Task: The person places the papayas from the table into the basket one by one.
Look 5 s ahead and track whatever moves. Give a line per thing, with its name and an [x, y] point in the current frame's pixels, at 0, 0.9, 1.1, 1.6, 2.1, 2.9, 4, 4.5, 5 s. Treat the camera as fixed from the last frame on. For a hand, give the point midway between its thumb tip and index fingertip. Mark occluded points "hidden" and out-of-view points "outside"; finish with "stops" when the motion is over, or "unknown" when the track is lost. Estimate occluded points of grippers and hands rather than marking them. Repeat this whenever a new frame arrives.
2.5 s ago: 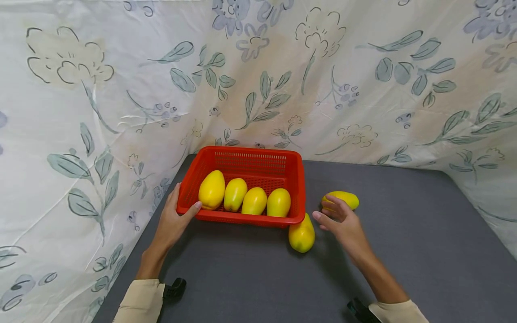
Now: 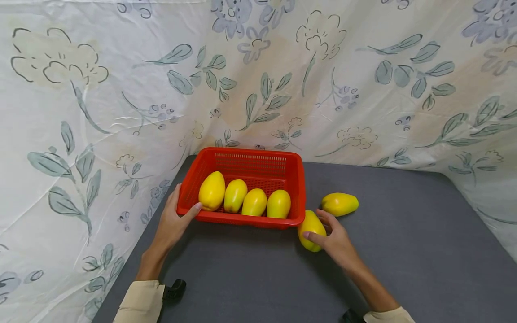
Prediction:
yellow papaya: [312, 231] [325, 218] [326, 217] [324, 213] [321, 207] [311, 198] [268, 200] stops
right hand: [312, 222] [328, 210] [329, 208] [327, 204] [326, 198] [316, 190] [330, 194] [336, 197] [347, 198]

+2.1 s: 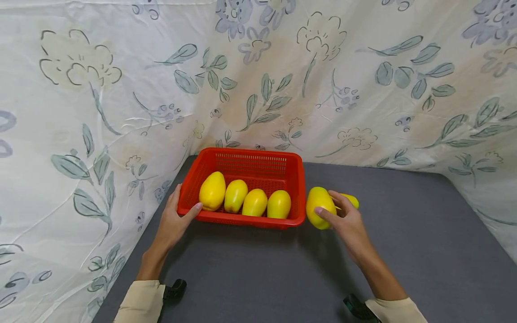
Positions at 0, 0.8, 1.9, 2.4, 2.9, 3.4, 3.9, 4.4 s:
yellow papaya: [321, 207] [312, 199] [268, 200] stops
right hand: [326, 199] [316, 191] [330, 195] [336, 198] [347, 199] [353, 200] [355, 200] [351, 197]

